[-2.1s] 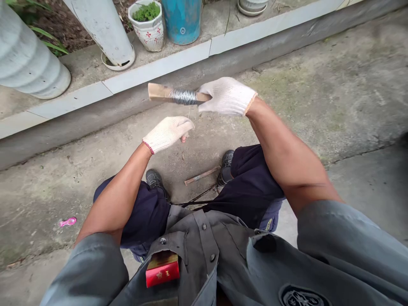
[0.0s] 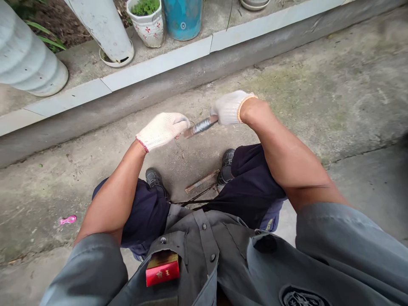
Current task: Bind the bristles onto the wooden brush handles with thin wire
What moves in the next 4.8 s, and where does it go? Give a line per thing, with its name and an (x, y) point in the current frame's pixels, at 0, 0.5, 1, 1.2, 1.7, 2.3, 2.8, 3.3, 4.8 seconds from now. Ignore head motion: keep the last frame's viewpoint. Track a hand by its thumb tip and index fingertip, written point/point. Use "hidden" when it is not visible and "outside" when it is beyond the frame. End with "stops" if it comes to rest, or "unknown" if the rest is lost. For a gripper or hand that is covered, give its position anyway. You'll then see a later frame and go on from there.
wooden stick with thick coil of silver wire: (203, 125) (187, 96) (201, 139) (184, 107) (205, 127) (188, 88) (198, 141) (191, 93) hidden
left hand: (185, 125)/(189, 130) (194, 129)/(196, 135) (183, 120)/(185, 125) (192, 125)/(192, 132) (184, 124)/(186, 130) (194, 130)/(196, 137) (178, 123)/(179, 130) (193, 132)/(194, 139) (185, 124)/(186, 130)
right hand: (222, 122)/(221, 121) (203, 105)/(207, 103) (220, 136)/(221, 133) (203, 118)/(207, 113) (218, 124)/(223, 121) (207, 95)/(207, 94) (217, 137)/(220, 133) (211, 97)/(210, 97) unknown

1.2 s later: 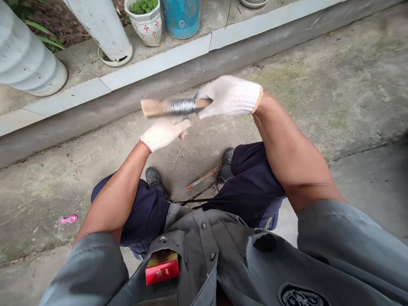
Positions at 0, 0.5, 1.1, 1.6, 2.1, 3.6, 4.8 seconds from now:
wooden stick with thick coil of silver wire: (183, 106) (205, 126) (186, 87) (197, 140) (189, 91) hidden (190, 81)
left hand: (190, 124)/(191, 131) (183, 123)/(185, 129) (192, 129)/(195, 136) (177, 122)/(178, 129) (192, 131)/(193, 138) (184, 123)/(185, 129) (192, 127)/(194, 134)
right hand: (202, 117)/(206, 112) (217, 123)/(222, 120) (205, 94)/(206, 93) (216, 136)/(219, 132) (210, 95)/(209, 96) unknown

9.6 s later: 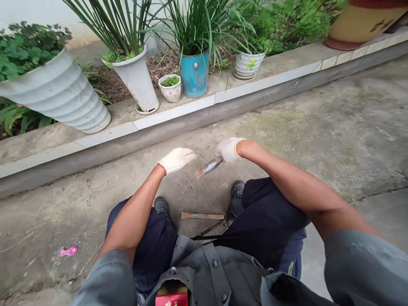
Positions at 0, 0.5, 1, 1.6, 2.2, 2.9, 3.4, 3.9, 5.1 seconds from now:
wooden stick with thick coil of silver wire: (211, 166) (195, 129) (206, 164) (202, 140) (208, 173) (213, 165) (199, 140) (211, 171) (204, 163)
wooden stick with a little wire wound on it: (202, 216) (204, 217) (202, 214) (202, 214) (201, 222) (190, 228) (188, 229) (185, 225) (182, 222)
left hand: (196, 156)/(193, 163) (202, 156)/(201, 164) (189, 150)/(184, 158) (202, 164)/(196, 171) (198, 160)/(193, 168) (201, 161)/(200, 168) (205, 163)/(202, 170) (200, 159)/(197, 166) (204, 162)/(200, 169)
right hand: (226, 162)/(225, 160) (209, 136)/(210, 135) (221, 163)/(220, 161) (216, 145)/(217, 143) (220, 172)/(220, 169) (228, 161)/(224, 160) (209, 152)/(212, 152) (229, 167)/(227, 166) (218, 169)/(221, 164)

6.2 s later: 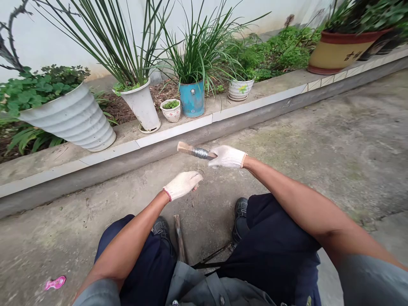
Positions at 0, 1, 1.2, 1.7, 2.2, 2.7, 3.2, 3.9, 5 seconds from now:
wooden stick with thick coil of silver wire: (201, 153) (201, 152) (205, 158) (202, 169) (207, 162) (203, 165) (212, 177) (205, 153) (212, 182)
wooden stick with a little wire wound on it: (180, 238) (176, 235) (178, 233) (175, 234) (177, 229) (177, 229) (176, 228) (180, 226) (177, 225)
right hand: (212, 165)/(215, 165) (212, 163)/(214, 161) (223, 162)/(219, 159) (215, 177)/(218, 174) (226, 165)/(221, 163) (215, 177)/(218, 174) (231, 174)/(227, 173) (219, 161)/(218, 158) (230, 177)/(225, 175)

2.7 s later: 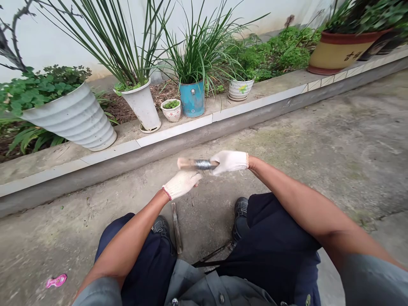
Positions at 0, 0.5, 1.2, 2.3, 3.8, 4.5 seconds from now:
wooden stick with thick coil of silver wire: (203, 164) (211, 176) (205, 152) (212, 181) (204, 169) (203, 176)
wooden stick with a little wire wound on it: (177, 227) (176, 226) (180, 224) (177, 224) (178, 238) (177, 239)
left hand: (200, 176)/(199, 184) (199, 176)/(198, 182) (199, 176)/(198, 183) (198, 179)/(196, 186) (199, 194)/(200, 202) (199, 193)/(198, 201)
right hand: (214, 176)/(218, 173) (230, 173)/(226, 172) (219, 160)/(218, 157) (230, 176)/(225, 174) (218, 180)/(218, 178) (216, 190)/(219, 187)

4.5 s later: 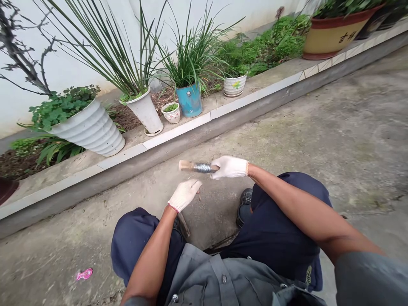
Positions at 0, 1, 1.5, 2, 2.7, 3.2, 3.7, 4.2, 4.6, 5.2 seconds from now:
wooden stick with thick coil of silver wire: (203, 167) (204, 158) (215, 195) (205, 154) (205, 182) (213, 177) (203, 165) (214, 190) (202, 165) (213, 198)
right hand: (215, 178)/(218, 176) (214, 170)/(217, 171) (232, 189)/(230, 190) (214, 166)/(217, 166) (218, 188)/(221, 183) (230, 176)/(226, 176) (213, 177)/(217, 175) (233, 186)/(229, 186) (212, 177)/(215, 175) (229, 194)/(228, 192)

